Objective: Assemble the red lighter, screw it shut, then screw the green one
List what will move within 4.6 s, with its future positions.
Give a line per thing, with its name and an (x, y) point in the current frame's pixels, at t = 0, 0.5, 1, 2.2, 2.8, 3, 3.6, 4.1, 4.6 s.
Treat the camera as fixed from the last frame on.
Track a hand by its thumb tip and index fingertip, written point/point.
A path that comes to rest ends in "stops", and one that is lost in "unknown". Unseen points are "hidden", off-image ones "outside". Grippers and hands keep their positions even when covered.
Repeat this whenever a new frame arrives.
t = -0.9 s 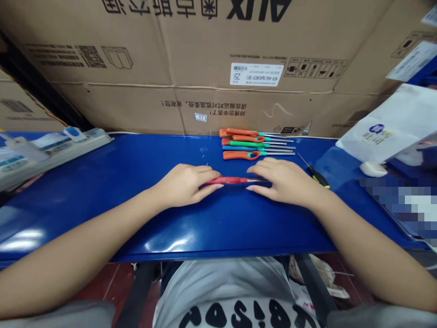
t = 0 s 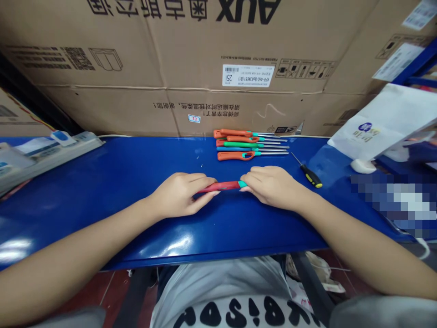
red utility lighter: (225, 186) (226, 190) (229, 183) (238, 187) (233, 191) (239, 192) (243, 194) stops
metal nozzle tube with teal collar: (244, 184) (244, 190) (253, 178) (275, 184) (264, 183) (261, 183) (266, 182) hidden hidden
black and yellow screwdriver: (307, 172) (307, 172) (307, 172) (296, 147) (223, 171) (231, 162) (249, 147) (248, 158) (250, 158)
left hand: (217, 193)/(218, 188) (220, 197)/(215, 199) (219, 189)/(224, 176) (216, 195)/(217, 184) (217, 199)/(222, 189) (224, 208)/(226, 193) (228, 198)/(227, 176) (223, 182)/(223, 178) (222, 186)/(222, 188)
right hand: (241, 189)/(245, 187) (243, 192)/(248, 195) (248, 182)/(248, 182) (293, 157)/(292, 158) (229, 175)/(227, 176) (234, 161)/(235, 158) (256, 126)/(259, 136) (255, 137)/(254, 147) (258, 135)/(257, 147)

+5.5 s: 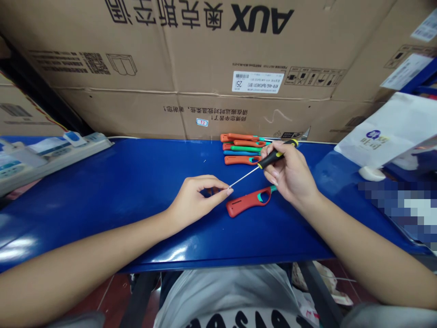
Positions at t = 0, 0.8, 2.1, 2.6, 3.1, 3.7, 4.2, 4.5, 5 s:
black and yellow screwdriver: (264, 163) (265, 170) (254, 179) (252, 180) (251, 177) (252, 180) (254, 180) (256, 180) (249, 179)
left hand: (232, 191)/(232, 194) (236, 200)/(236, 202) (236, 218)/(243, 206) stops
right hand: (273, 141)/(271, 153) (268, 150)/(269, 158) (247, 191)/(253, 159) (245, 193)/(249, 161) (245, 187)/(243, 153) (250, 181)/(243, 155) (259, 176)/(247, 152) (256, 179)/(248, 154) (255, 180)/(240, 155)

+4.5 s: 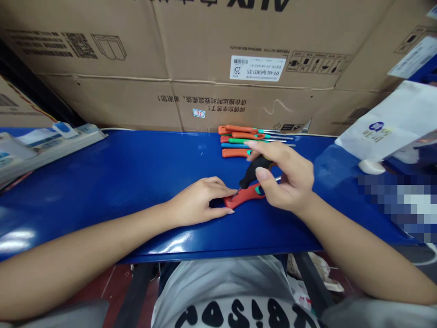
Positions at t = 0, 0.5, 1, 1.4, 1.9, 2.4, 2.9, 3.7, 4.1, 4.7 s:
right hand: (252, 171)/(243, 145) (250, 172)/(235, 146) (243, 180)/(240, 152) (245, 181)/(241, 157) (257, 169)/(241, 145) (249, 168)/(241, 147) (250, 173)/(238, 149) (249, 171)/(236, 144) (250, 170)/(234, 148) (245, 181)/(237, 156)

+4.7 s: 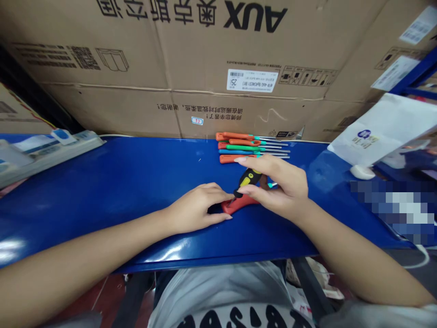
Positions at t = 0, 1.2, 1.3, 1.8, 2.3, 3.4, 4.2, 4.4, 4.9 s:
red utility lighter: (244, 200) (244, 201) (245, 201) (247, 202) (244, 204) (241, 198) (239, 185) stops
metal nozzle tube with teal collar: hidden hidden hidden (299, 186) (299, 186) (286, 190) (264, 160) stops
black and yellow screwdriver: (246, 181) (243, 182) (239, 179) (245, 179) (240, 184) (257, 157) (258, 162) (256, 153) (252, 152)
green utility lighter: (247, 148) (247, 148) (247, 148) (247, 148) (247, 148) (247, 148) (247, 148) (247, 148) (231, 121)
orange utility lighter: (230, 159) (230, 159) (230, 159) (230, 159) (230, 159) (239, 158) stops
blue utility lighter: (237, 152) (237, 152) (237, 152) (237, 152) (237, 152) (237, 152) (237, 152) (228, 122) (231, 131)
left hand: (232, 219)/(237, 205) (232, 218)/(237, 206) (232, 218)/(237, 206) (233, 216)/(240, 207) (234, 215)/(235, 212) (220, 202)/(227, 195) (220, 182)/(220, 160) (218, 159)/(217, 149) (224, 158)/(223, 153)
right hand: (241, 187)/(234, 163) (242, 185)/(234, 162) (246, 180)/(232, 159) (240, 185)/(236, 168) (235, 192)/(227, 175) (249, 160)/(250, 157) (245, 164)/(245, 160) (245, 155)/(245, 154) (244, 153)/(244, 150)

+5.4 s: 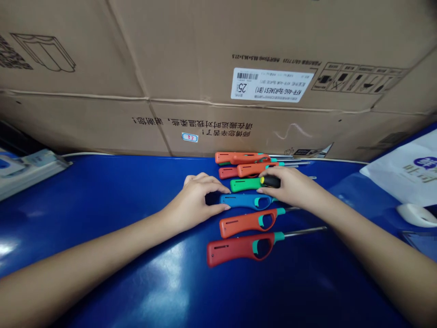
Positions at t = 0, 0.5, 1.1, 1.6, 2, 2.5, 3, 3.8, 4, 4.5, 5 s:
red utility lighter: (248, 247) (248, 247) (250, 248) (255, 241) (258, 236) (253, 240) stops
metal nozzle tube with teal collar: (300, 231) (300, 231) (309, 239) (326, 272) (346, 314) hidden hidden hidden hidden hidden hidden
black and yellow screwdriver: (270, 181) (267, 183) (286, 181) (289, 236) (280, 267) (279, 177) (225, 202) (301, 259) (299, 248) (288, 244) (294, 256)
green utility lighter: (254, 184) (251, 184) (264, 172) (268, 234) (262, 280) (275, 310) (271, 325) outside stops
orange utility lighter: (254, 221) (254, 221) (257, 223) (261, 225) (265, 226) (261, 238) stops
blue utility lighter: (250, 200) (249, 201) (256, 207) (257, 207) (279, 260) (270, 316) stops
left hand: (229, 208)/(231, 196) (226, 204)/(225, 192) (250, 257)/(253, 221) (259, 232)/(265, 208) (256, 230)/(257, 218) (239, 295)/(247, 261) (238, 300)/(246, 267) (253, 326)/(252, 277) (249, 315)/(248, 273) (246, 305)/(241, 291) (246, 302)/(240, 293)
right hand: (259, 188)/(261, 182) (257, 189)/(259, 181) (270, 183)/(267, 171) (281, 241)/(272, 224) (278, 279)/(271, 261) (247, 182)/(277, 192) (215, 204)/(218, 193) (339, 228)/(308, 233) (324, 217)/(305, 226) (308, 211)/(294, 223) (312, 221)/(299, 235)

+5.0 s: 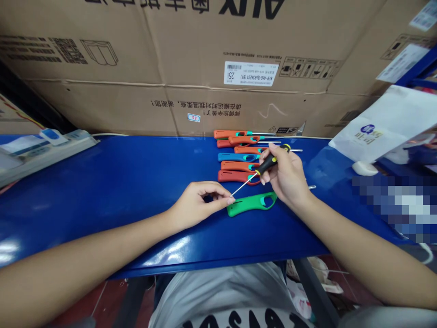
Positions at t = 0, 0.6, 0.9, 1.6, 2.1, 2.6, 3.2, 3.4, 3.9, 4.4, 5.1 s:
black and yellow screwdriver: (262, 169) (250, 184) (241, 181) (260, 171) (257, 174) (256, 177) (257, 178) (261, 175) (261, 175) (257, 177) (254, 180)
left hand: (235, 201)/(232, 202) (238, 227)/(236, 228) (239, 225)/(239, 224) (234, 221)/(244, 198) (234, 218)/(243, 199) (235, 218)/(243, 199) (236, 218)/(243, 199) (235, 210)/(240, 197) (238, 223)/(241, 201) stops
right hand: (268, 141)/(266, 158) (234, 191)/(238, 189) (237, 189)/(218, 157) (260, 168)/(264, 143) (256, 176)/(261, 149) (255, 179)/(259, 153) (256, 181)/(259, 154) (264, 175)/(268, 149) (261, 176)/(265, 151) (257, 180)/(260, 153) (252, 185)/(253, 158)

